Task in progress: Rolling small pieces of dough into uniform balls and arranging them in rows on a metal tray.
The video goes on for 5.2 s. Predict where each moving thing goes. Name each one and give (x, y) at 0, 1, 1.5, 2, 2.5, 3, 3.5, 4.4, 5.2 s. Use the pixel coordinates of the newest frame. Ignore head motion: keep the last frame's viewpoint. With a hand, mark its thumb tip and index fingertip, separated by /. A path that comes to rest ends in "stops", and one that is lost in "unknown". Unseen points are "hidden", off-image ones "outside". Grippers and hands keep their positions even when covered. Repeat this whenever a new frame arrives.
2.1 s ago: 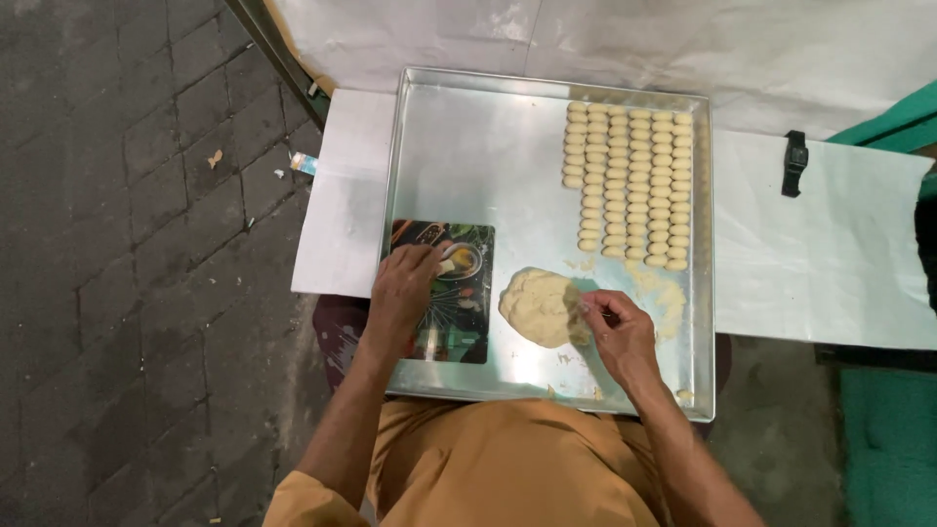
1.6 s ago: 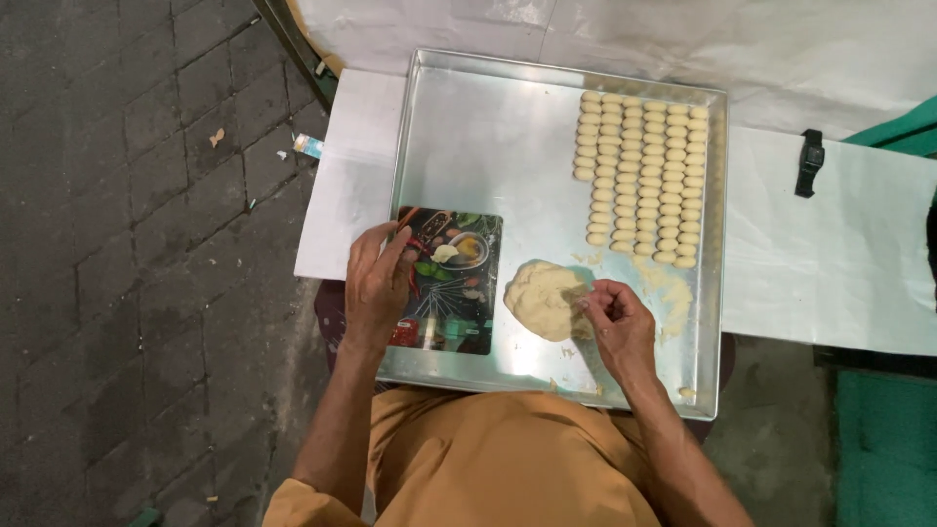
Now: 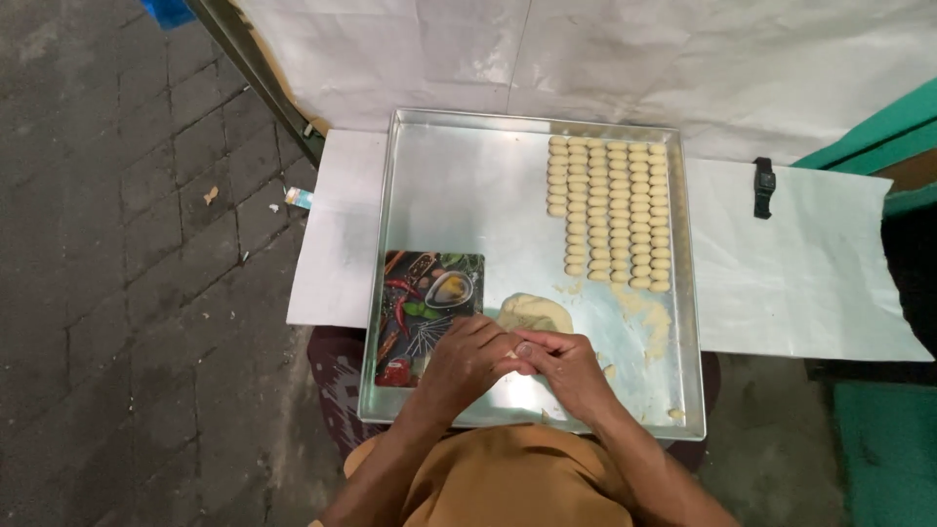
small dough piece: (512, 353) hidden hidden hidden hidden hidden hidden (513, 385) hidden
left hand: (533, 369)/(523, 343) (489, 310)/(498, 268) (470, 338)/(526, 292) (452, 342)/(501, 294) (441, 320)/(475, 271) (447, 419)/(459, 331) (451, 338)/(508, 286) (441, 339)/(491, 275) (447, 326)/(514, 271)
right hand: (517, 345)/(512, 332) (503, 359)/(516, 277) (482, 424)/(503, 304) (476, 385)/(496, 288) (466, 409)/(468, 301) (447, 390)/(478, 307) (495, 371)/(504, 284) (463, 397)/(476, 288) (516, 335)/(514, 276)

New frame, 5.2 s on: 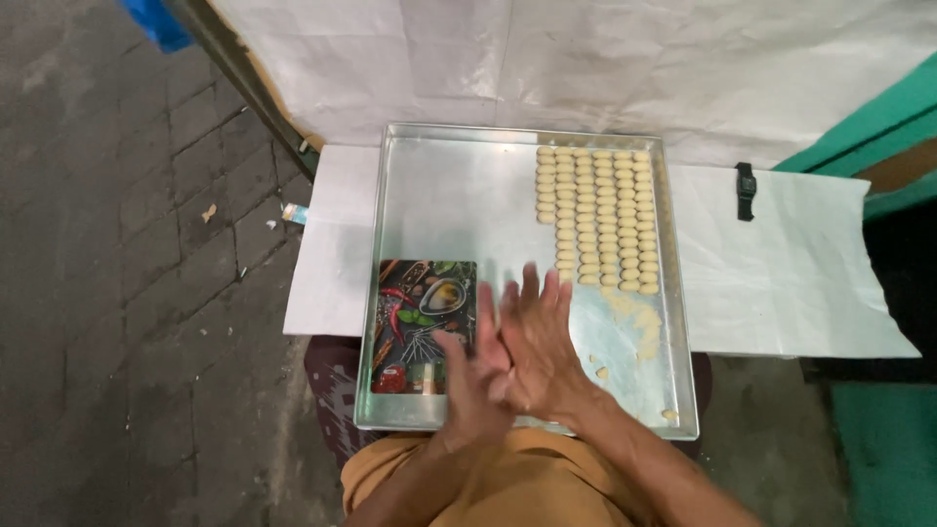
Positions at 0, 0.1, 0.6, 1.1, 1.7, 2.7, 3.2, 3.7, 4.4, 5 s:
left hand: (437, 329)/(500, 274) (430, 326)/(478, 272) (443, 371)/(474, 297) (438, 333)/(502, 283) (424, 325)/(472, 270) (453, 378)/(479, 318) (427, 447)/(430, 347) (448, 338)/(495, 290) (443, 332)/(487, 285) (420, 332)/(465, 270)
right hand: (505, 337)/(503, 281) (460, 345)/(502, 290) (450, 395)/(454, 292) (464, 468)/(455, 373) (503, 407)/(514, 287) (465, 383)/(488, 293) (454, 337)/(484, 278) (472, 391)/(492, 293) (474, 493)/(455, 359) (478, 422)/(484, 302)

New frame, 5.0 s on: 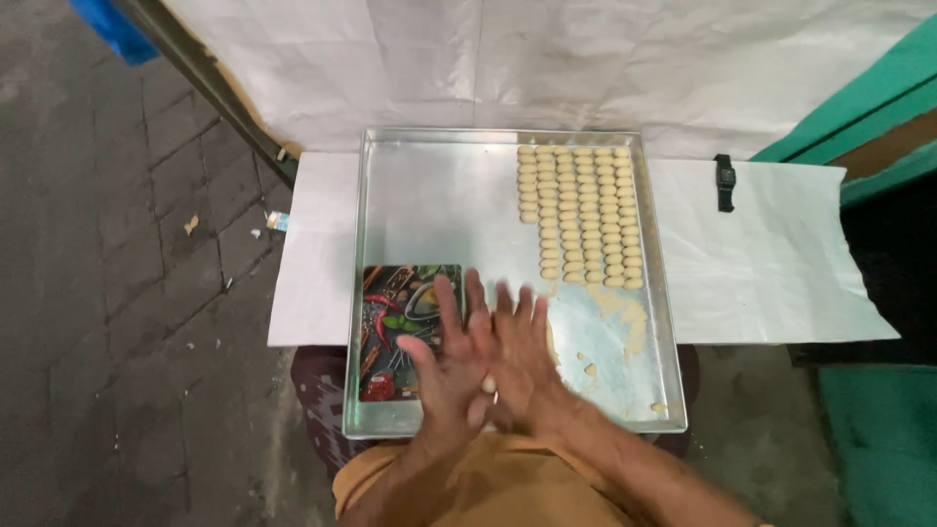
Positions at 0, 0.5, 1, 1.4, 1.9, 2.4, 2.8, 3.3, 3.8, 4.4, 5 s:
small dough piece: (488, 384) (485, 373) (483, 365) (482, 359) (497, 322) (529, 230) stops
left hand: (402, 340)/(445, 275) (415, 329)/(463, 275) (430, 362)/(459, 295) (423, 316)/(472, 284) (406, 321)/(449, 288) (362, 365)/(398, 322) (358, 369)/(391, 327) (358, 372)/(389, 330) (358, 371)/(390, 331) (502, 364)/(510, 342) (536, 378)/(544, 350)
right hand: (464, 427)/(466, 306) (494, 281)/(474, 276) (518, 355)/(508, 292) (523, 281)/(512, 232) (505, 332)/(498, 319) (537, 239)/(531, 228) (531, 234)/(529, 221) (527, 230)/(525, 225) (540, 237)/(538, 222) (536, 377)/(550, 343) (553, 375)/(554, 366)

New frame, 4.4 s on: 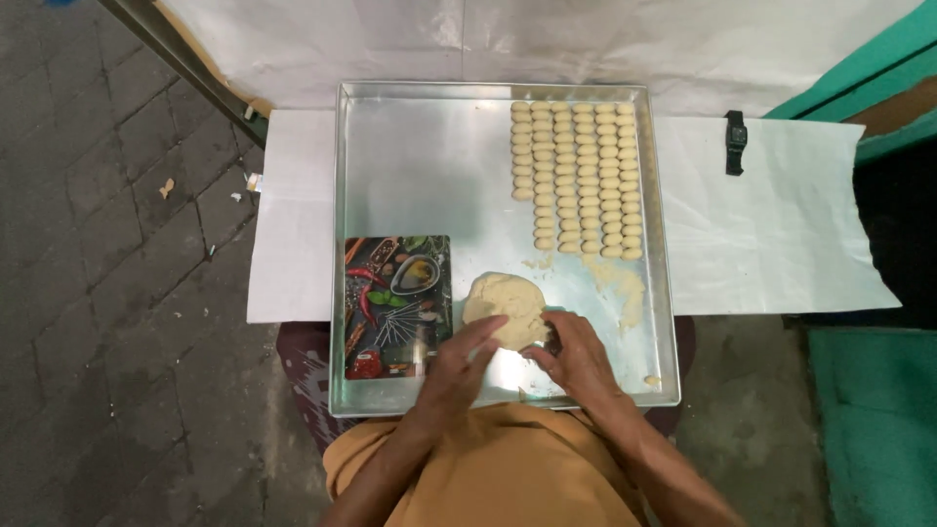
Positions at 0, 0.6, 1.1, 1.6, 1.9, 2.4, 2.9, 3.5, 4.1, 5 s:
small dough piece: hidden (546, 340) (555, 365) (525, 362) (519, 367) (401, 289) (397, 287) (397, 287) (397, 287) (407, 288)
left hand: (494, 342)/(503, 318) (529, 351)/(538, 324) (557, 386)/(565, 341) (535, 379)/(529, 355) (535, 383)/(535, 352) (413, 296)/(404, 285) (378, 276)/(375, 265) (372, 281)/(369, 267) (373, 283)/(370, 269) (415, 297)/(406, 281)
right hand: (529, 350)/(545, 316) (546, 347)/(548, 338) (567, 351)/(563, 353) (539, 353)/(536, 358) (520, 350)/(521, 357) (532, 341)/(524, 340) (546, 334)/(536, 336) (548, 332)/(539, 333) (546, 331)/(536, 334) (523, 327)/(516, 325)

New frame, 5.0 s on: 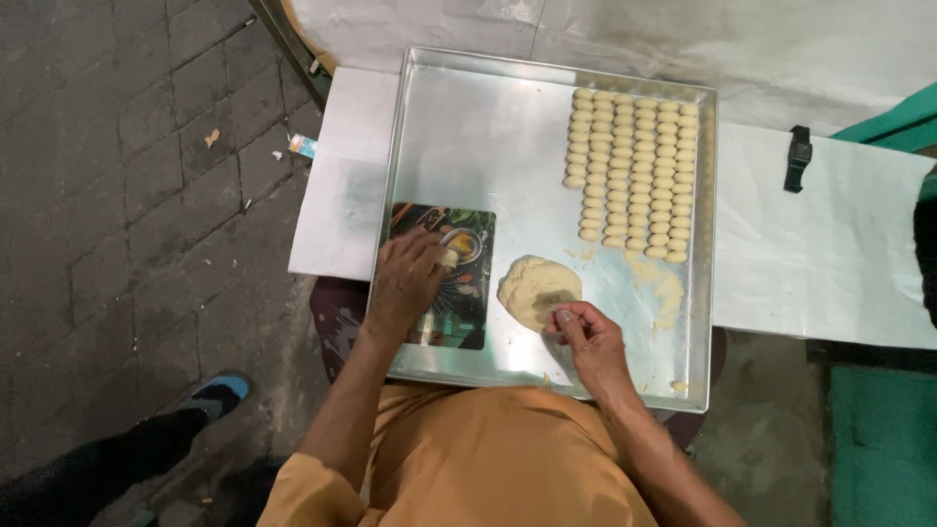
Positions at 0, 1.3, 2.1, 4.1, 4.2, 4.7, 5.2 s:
small dough piece: (448, 259) (447, 248) (491, 271) hidden (520, 338) hidden hidden
left hand: (454, 269)/(447, 252) (454, 255)/(445, 237) (490, 287)/(491, 278) (471, 296)/(525, 242) (446, 286)/(508, 228) (459, 380)/(502, 267) (452, 316)/(513, 272)
right hand: (559, 313)/(552, 310) (563, 304)/(564, 297) (577, 301)/(556, 307) (515, 277)/(531, 249) (513, 290)/(530, 265) (476, 373)/(497, 277) (483, 396)/(491, 299)

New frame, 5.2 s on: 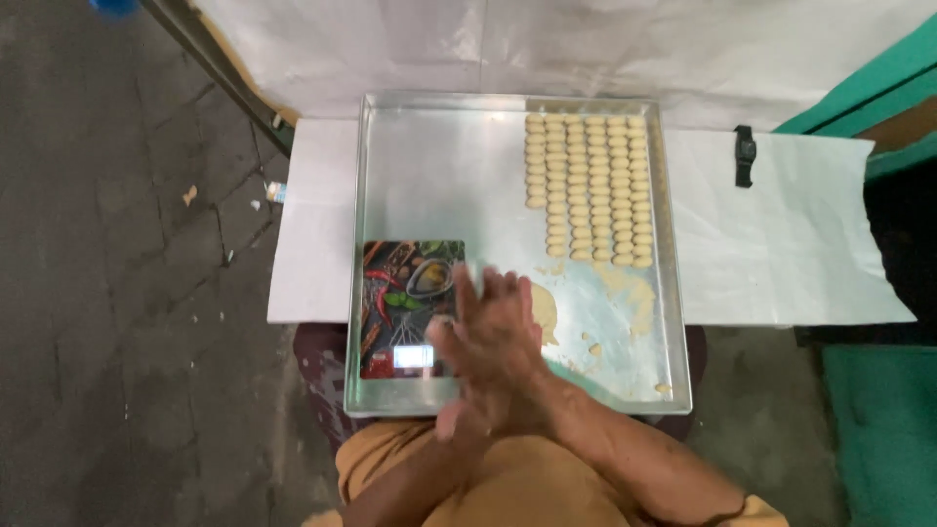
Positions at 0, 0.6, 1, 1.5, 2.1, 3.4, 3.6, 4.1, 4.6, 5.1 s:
left hand: (424, 347)/(478, 297) (406, 322)/(456, 264) (411, 326)/(458, 259) (431, 306)/(477, 248) (453, 395)/(474, 308) (438, 410)/(447, 328) (400, 308)/(453, 243) (428, 306)/(469, 255) (401, 302)/(453, 250) (457, 334)/(478, 282)
right hand: (452, 424)/(444, 329) (479, 386)/(484, 270) (480, 407)/(496, 283) (462, 385)/(489, 274) (440, 387)/(463, 274) (435, 372)/(462, 274) (456, 407)/(468, 268) (427, 463)/(458, 304) (448, 418)/(461, 309) (460, 352)/(482, 274)

